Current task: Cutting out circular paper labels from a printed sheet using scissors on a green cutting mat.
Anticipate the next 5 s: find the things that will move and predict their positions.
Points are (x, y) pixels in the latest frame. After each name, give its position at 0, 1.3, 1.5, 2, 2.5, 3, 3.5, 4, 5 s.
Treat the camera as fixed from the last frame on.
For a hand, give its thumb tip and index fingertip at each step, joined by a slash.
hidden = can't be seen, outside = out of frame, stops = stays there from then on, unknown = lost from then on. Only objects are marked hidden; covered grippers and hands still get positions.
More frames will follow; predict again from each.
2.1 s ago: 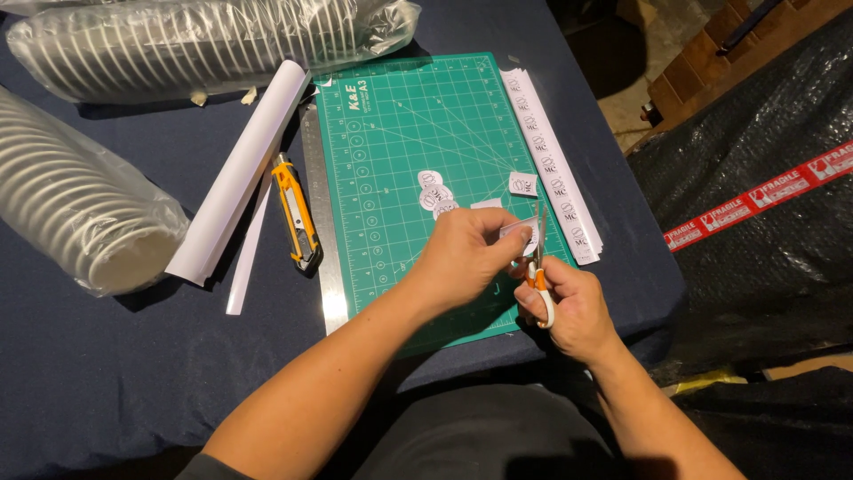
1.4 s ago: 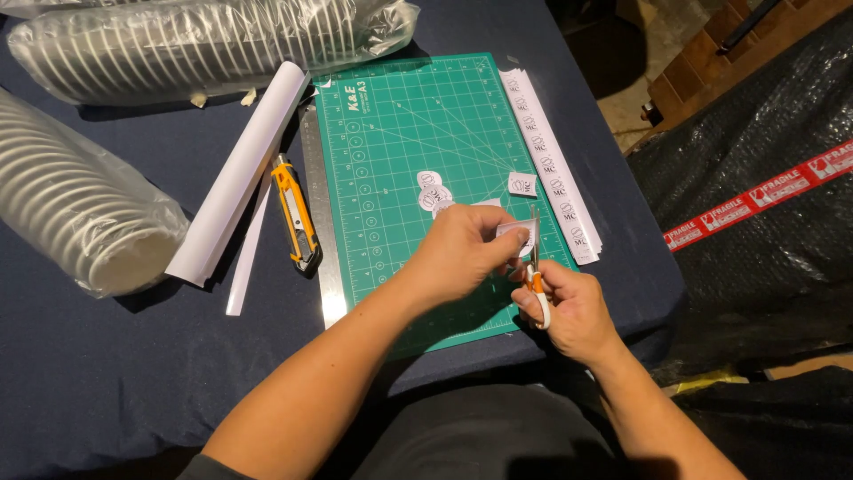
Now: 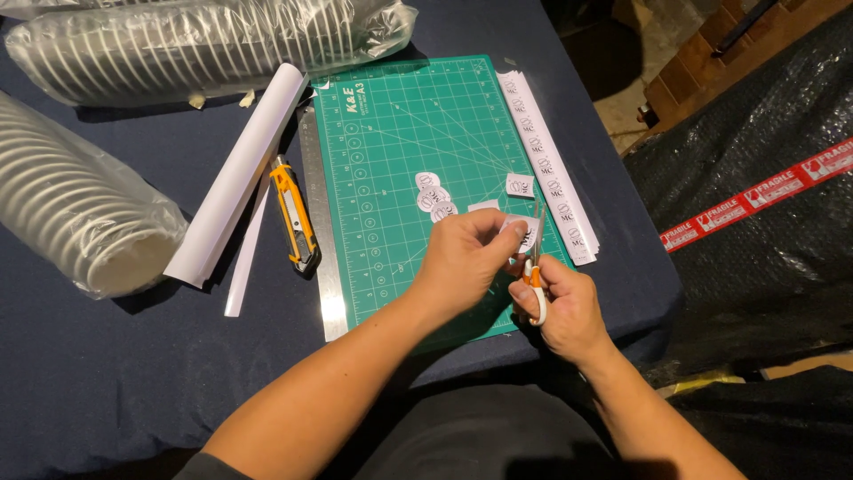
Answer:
white printed paper label: (522, 233) (519, 242) (520, 246) (517, 248) (519, 247) (515, 248) (511, 250) (525, 229) (525, 236)
left hand: (520, 229)/(527, 238) (521, 239)/(522, 253) (522, 244)/(522, 255) (518, 248)/(517, 259) (518, 246)/(517, 258) (515, 248)/(513, 261) (513, 253)/(510, 267) (527, 235)/(528, 248) (523, 239)/(519, 256)
right hand: (508, 283)/(518, 295) (514, 292)/(517, 292) (517, 293)/(524, 297) (516, 296)/(519, 292) (515, 296)/(520, 299) (518, 301)/(517, 291) (518, 307)/(518, 295) (512, 286)/(517, 288) (518, 291)/(522, 283)

